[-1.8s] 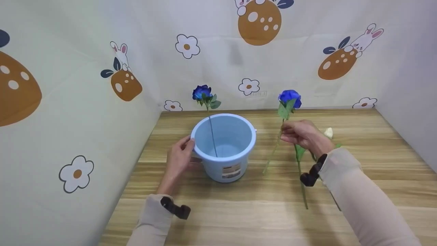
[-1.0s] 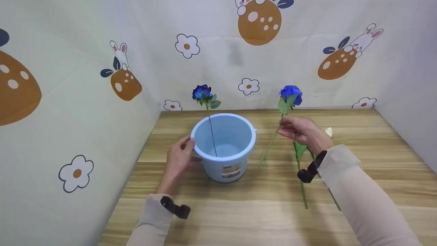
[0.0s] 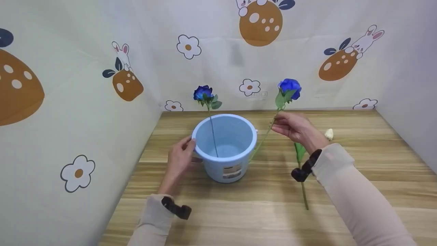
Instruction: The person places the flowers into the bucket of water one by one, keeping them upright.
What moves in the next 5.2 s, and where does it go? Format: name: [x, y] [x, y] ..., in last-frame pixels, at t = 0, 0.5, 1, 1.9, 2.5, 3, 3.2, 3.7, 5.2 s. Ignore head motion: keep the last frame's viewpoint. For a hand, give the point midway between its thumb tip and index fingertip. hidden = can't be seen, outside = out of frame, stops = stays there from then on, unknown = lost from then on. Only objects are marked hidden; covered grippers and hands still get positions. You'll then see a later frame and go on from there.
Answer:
blue rose with green stem: [279, 110] [277, 109] [277, 109] [272, 108] [264, 107] [255, 106] [251, 105] [243, 103] [233, 109]
right hand: [272, 120] [270, 118] [270, 117] [265, 115] [257, 116] [248, 116] [245, 115] [238, 113] [229, 120]

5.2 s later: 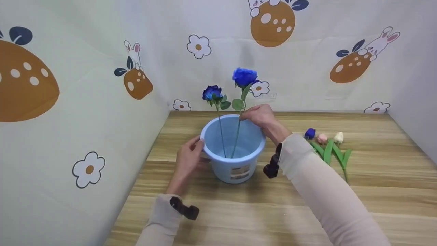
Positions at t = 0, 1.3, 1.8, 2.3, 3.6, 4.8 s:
blue rose with green stem: [242, 109] [235, 114] [233, 115] stops
right hand: [238, 121] [237, 127] [236, 128] [235, 129] [254, 116] [285, 131]

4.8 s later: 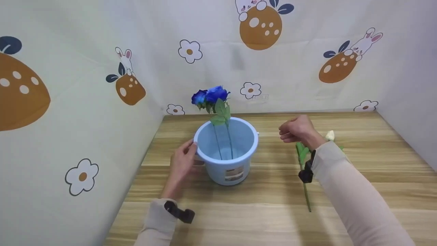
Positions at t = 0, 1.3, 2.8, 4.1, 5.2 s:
blue tulip with green stem: [301, 163] [301, 163] [301, 163] [299, 162] [291, 160]
right hand: [277, 131] [295, 148] [297, 163] [293, 164] [287, 161]

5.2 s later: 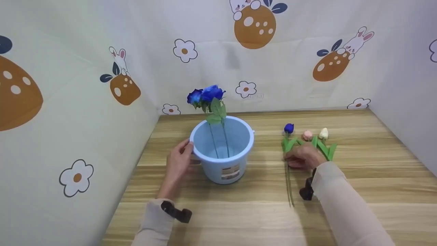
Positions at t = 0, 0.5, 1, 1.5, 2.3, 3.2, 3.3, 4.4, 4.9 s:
blue tulip with green stem: [287, 158] [284, 155] [282, 150] [281, 145] [278, 137] [275, 128] [274, 128] [268, 121] [266, 118]
right hand: [282, 159] [281, 155] [280, 150] [278, 145] [275, 136] [272, 127] [271, 126] [267, 119] [265, 115]

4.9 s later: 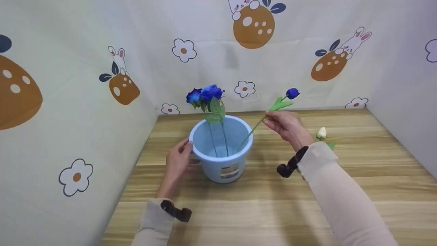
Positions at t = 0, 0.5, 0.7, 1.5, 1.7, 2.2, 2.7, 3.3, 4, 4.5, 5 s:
blue tulip with green stem: [265, 117] [262, 115] [260, 115] [254, 114] [252, 114] [246, 114] [239, 115] [235, 118] [230, 122] [227, 123] [227, 124]
right hand: [264, 115] [260, 114] [259, 113] [252, 114] [249, 114] [244, 115] [236, 119] [233, 123] [231, 128] stops

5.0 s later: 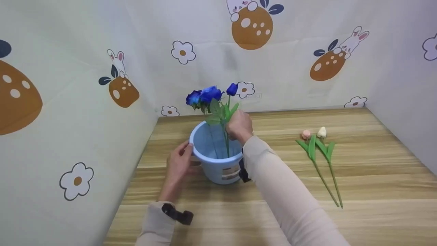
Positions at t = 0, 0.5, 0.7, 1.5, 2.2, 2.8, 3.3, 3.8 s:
right hand: [230, 131] [229, 132] [229, 132] [230, 125] [244, 119] [267, 121] [282, 128] [293, 136]

